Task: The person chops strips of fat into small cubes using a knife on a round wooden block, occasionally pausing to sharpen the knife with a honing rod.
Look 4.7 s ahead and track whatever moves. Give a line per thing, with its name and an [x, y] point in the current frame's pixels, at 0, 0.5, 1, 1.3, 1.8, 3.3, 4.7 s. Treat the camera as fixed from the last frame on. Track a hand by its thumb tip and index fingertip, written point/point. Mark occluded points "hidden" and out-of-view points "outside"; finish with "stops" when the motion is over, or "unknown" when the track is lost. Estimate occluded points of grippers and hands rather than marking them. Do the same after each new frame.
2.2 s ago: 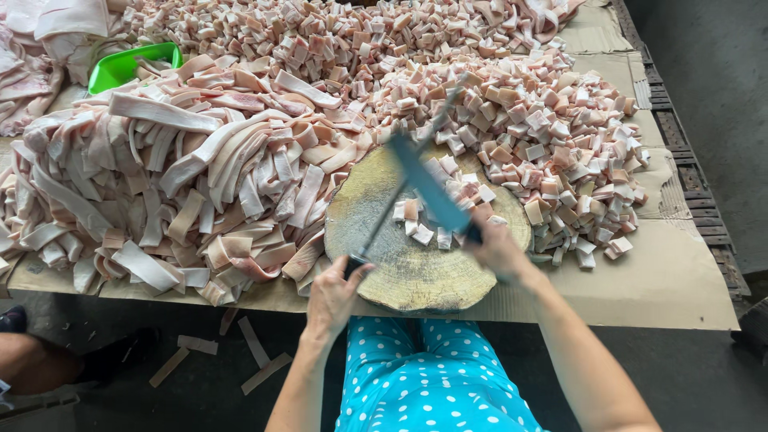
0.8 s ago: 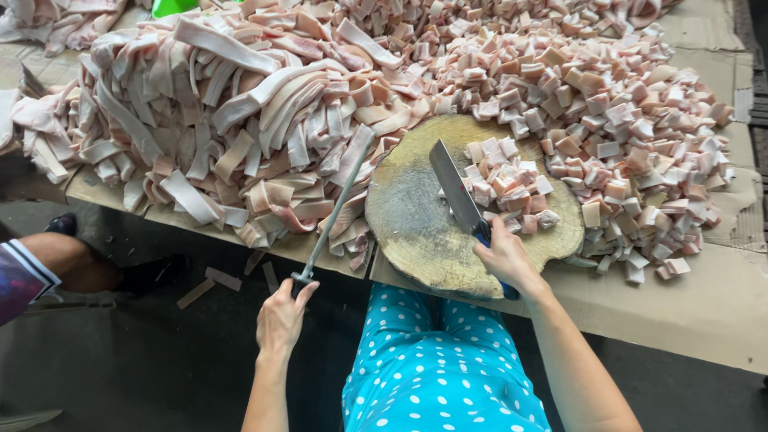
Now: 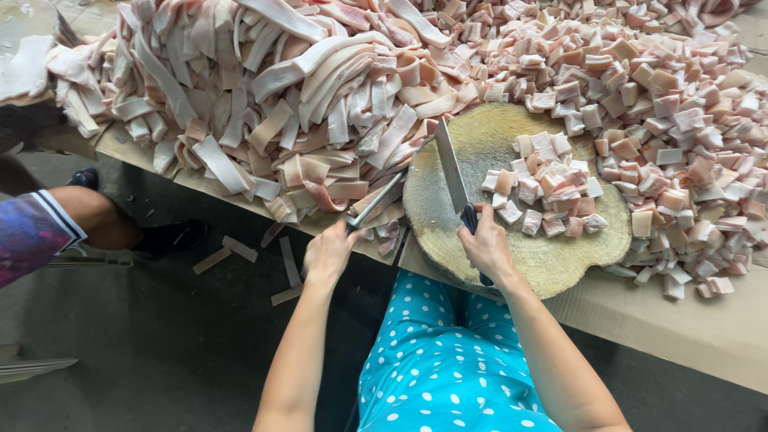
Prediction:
kitchen knife with dark blue handle: [460, 192] [481, 202] [486, 203] [498, 201] [502, 197] [485, 188] [465, 191]
honing rod with black handle: [370, 208] [389, 178] stops
pale strip of pork fat: [392, 136] [392, 136] [396, 128] [425, 127] [461, 179] stops
left hand: [364, 233]/[343, 233] [382, 165]/[371, 154] [396, 143]/[378, 131] [422, 125]/[418, 121] [449, 181]/[449, 165] [461, 187]/[461, 170] [449, 193]/[454, 181]
right hand: [463, 225]/[476, 210] [493, 245]/[504, 236] [498, 251]/[509, 234] [506, 245]/[519, 231] [507, 239]/[519, 239] [498, 231]/[510, 222] [478, 233]/[490, 229]

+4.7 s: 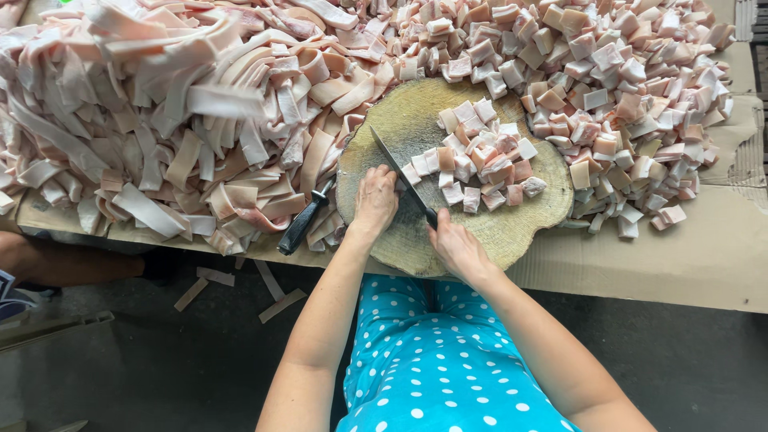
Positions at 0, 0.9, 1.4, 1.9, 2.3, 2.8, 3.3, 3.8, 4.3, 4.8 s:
kitchen knife with dark blue handle: [409, 186] [411, 219] [379, 173] [408, 190] [406, 207] [375, 156] [457, 151] [423, 181] [429, 176] [411, 193]
pale strip of pork fat: [398, 179] [383, 186] [378, 186] [377, 190] [380, 176] [376, 180] hidden hidden hidden hidden
long pinkish strip of pork fat: [314, 160] [314, 160] [314, 160] [314, 160] [314, 160] [314, 160] [314, 160] [309, 154] [374, 175] [389, 178]
left hand: [394, 191]/[396, 177] [373, 194]/[375, 184] [382, 202]/[382, 184] [375, 204]/[368, 179] [375, 181]/[375, 171] [379, 188]/[376, 169] [370, 153]/[367, 133] [310, 176]/[297, 167] [367, 173]/[370, 182] [392, 189]/[386, 168]
right hand: [430, 228]/[444, 220] [434, 263]/[447, 253] [399, 211]/[411, 202] [430, 232]/[444, 224] [427, 253]/[442, 244] [394, 195]/[408, 185] [459, 199]/[473, 194] [435, 223]/[450, 217] [442, 217]/[458, 213] [430, 239]/[445, 235]

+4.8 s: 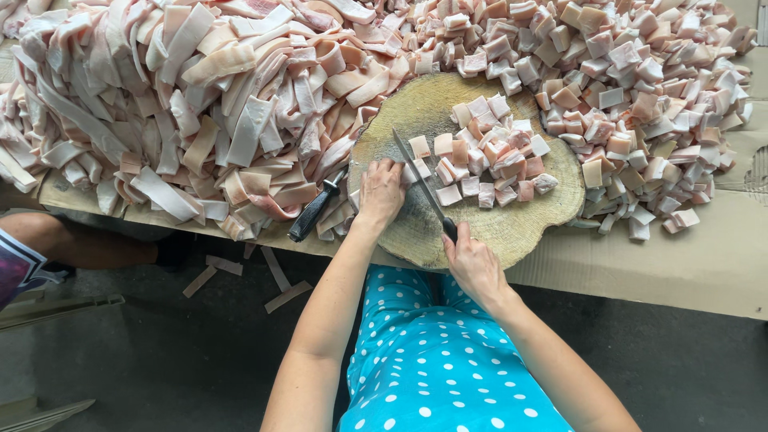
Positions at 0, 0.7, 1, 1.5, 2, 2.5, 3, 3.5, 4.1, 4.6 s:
kitchen knife with dark blue handle: [427, 190] [406, 151] [423, 155] [418, 203] [386, 149] [440, 177] [423, 189] [397, 145] [418, 206] [401, 187]
long pinkish strip of pork fat: [406, 174] [405, 176] [397, 173] [397, 175] [391, 174] [404, 170] [404, 170] [403, 170] [390, 174] [389, 173]
left hand: [407, 185]/[402, 164] [403, 185]/[404, 168] [396, 188]/[389, 157] [385, 181]/[390, 172] [394, 187]/[393, 169] [399, 185]/[397, 162] [396, 174]/[399, 166] [402, 181]/[402, 164] [381, 184]/[381, 167] [380, 182]/[383, 173]
right hand: [444, 236]/[459, 233] [423, 189]/[437, 182] [438, 201]/[451, 186] [438, 245]/[453, 236] [406, 188]/[420, 181] [457, 221]/[472, 215] [444, 233]/[458, 224] [417, 180]/[430, 173] [445, 247]/[459, 239] [423, 232]/[437, 223]

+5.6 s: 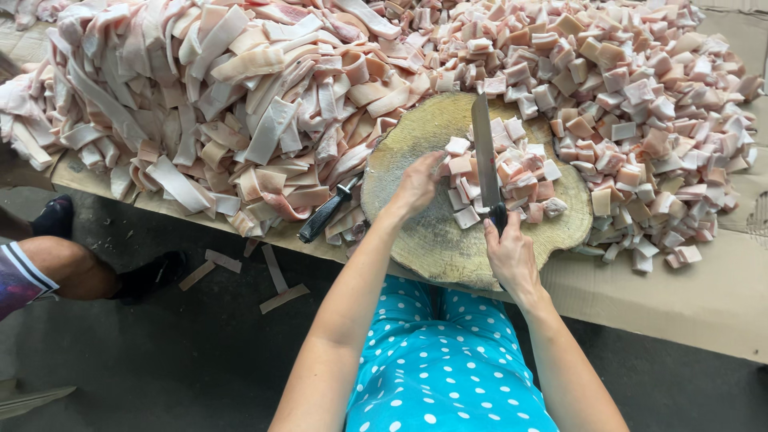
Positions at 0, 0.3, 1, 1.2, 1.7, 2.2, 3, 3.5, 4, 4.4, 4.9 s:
kitchen knife with dark blue handle: [490, 180] [436, 192] [434, 175] [446, 182] [467, 182] [467, 182] [476, 185] [457, 199] [445, 180] [434, 148] [461, 167]
short strip of pork fat: hidden hidden hidden [340, 112] [445, 199] [445, 202] [427, 174] [433, 172] [430, 170] [432, 167] [410, 160]
curved strip of pork fat with tan skin: hidden hidden hidden [358, 99] [410, 201] stops
left hand: [433, 174]/[447, 152] [351, 120]/[344, 106] [330, 91]/[327, 95] [347, 107]/[362, 102] [418, 216]/[441, 170] [420, 202]/[430, 198] [407, 172]/[408, 167] [428, 180]/[426, 167] [426, 180]/[431, 171] [429, 177]/[431, 167] [414, 146]/[422, 135]
right hand: [485, 220]/[500, 219] [449, 232]/[463, 228] [448, 215]/[461, 212] [459, 223]/[474, 216] [480, 229]/[497, 214] [476, 230]/[491, 224] [488, 227]/[503, 223] [476, 251]/[489, 244] [460, 226]/[473, 219] [447, 192]/[459, 184] [473, 214]/[485, 197]

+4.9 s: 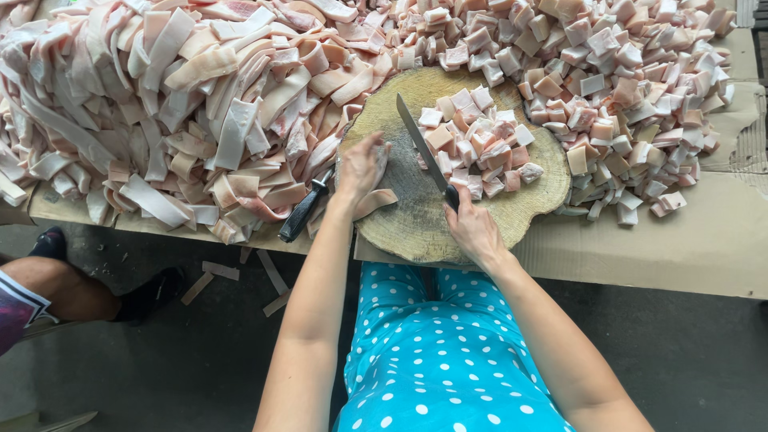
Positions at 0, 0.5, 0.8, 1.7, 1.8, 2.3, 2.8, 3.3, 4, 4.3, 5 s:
kitchen knife with dark blue handle: [430, 160] [420, 190] [415, 188] [391, 141] [413, 156] [417, 195] [394, 162] [392, 148] [422, 178] [437, 175] [440, 174]
curved strip of pork fat with tan skin: [372, 202] [372, 202] [372, 202] [372, 202] [372, 202] [372, 202] [372, 202] [372, 202] [364, 186] [394, 172] [390, 172]
left hand: [381, 143]/[389, 131] [384, 170]/[384, 156] [380, 163]/[387, 155] [380, 171]/[388, 155] [380, 174]/[387, 147] [386, 169]/[382, 163] [380, 172]/[385, 166] [380, 173]/[383, 157] [367, 194]/[367, 177] [386, 187]/[383, 162] [366, 196]/[370, 180]
right hand: [447, 207]/[458, 187] [442, 232]/[458, 226] [437, 232]/[453, 224] [412, 180]/[424, 176] [431, 192]/[443, 191] [439, 242]/[455, 236] [415, 203]/[429, 196] [406, 181]/[420, 177] [441, 219]/[457, 215] [454, 221]/[470, 216] [455, 219]/[472, 216]

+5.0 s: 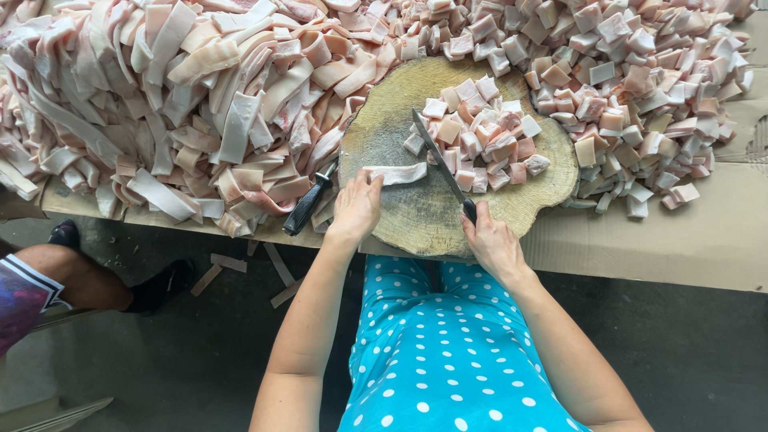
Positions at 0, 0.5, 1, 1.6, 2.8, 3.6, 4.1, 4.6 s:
kitchen knife with dark blue handle: [446, 170] [427, 198] [414, 182] [424, 164] [373, 156] [421, 219] [402, 200] [362, 150]
curved strip of pork fat with tan skin: [395, 174] [400, 170] [399, 171] [398, 168] [381, 181] [386, 178] [384, 182] [380, 185]
left hand: [372, 193]/[375, 177] [398, 174]/[395, 163] [394, 177]/[401, 171] [403, 166]/[396, 151] [376, 187]/[382, 176] [374, 179]/[377, 166] [370, 186]/[378, 182] [373, 188]/[379, 179]
right hand: [462, 216]/[479, 213] [450, 244]/[465, 239] [434, 230]/[448, 222] [444, 209]/[458, 200] [402, 199]/[414, 188] [446, 263]/[460, 254] [432, 246]/[443, 232] [392, 195]/[404, 182]

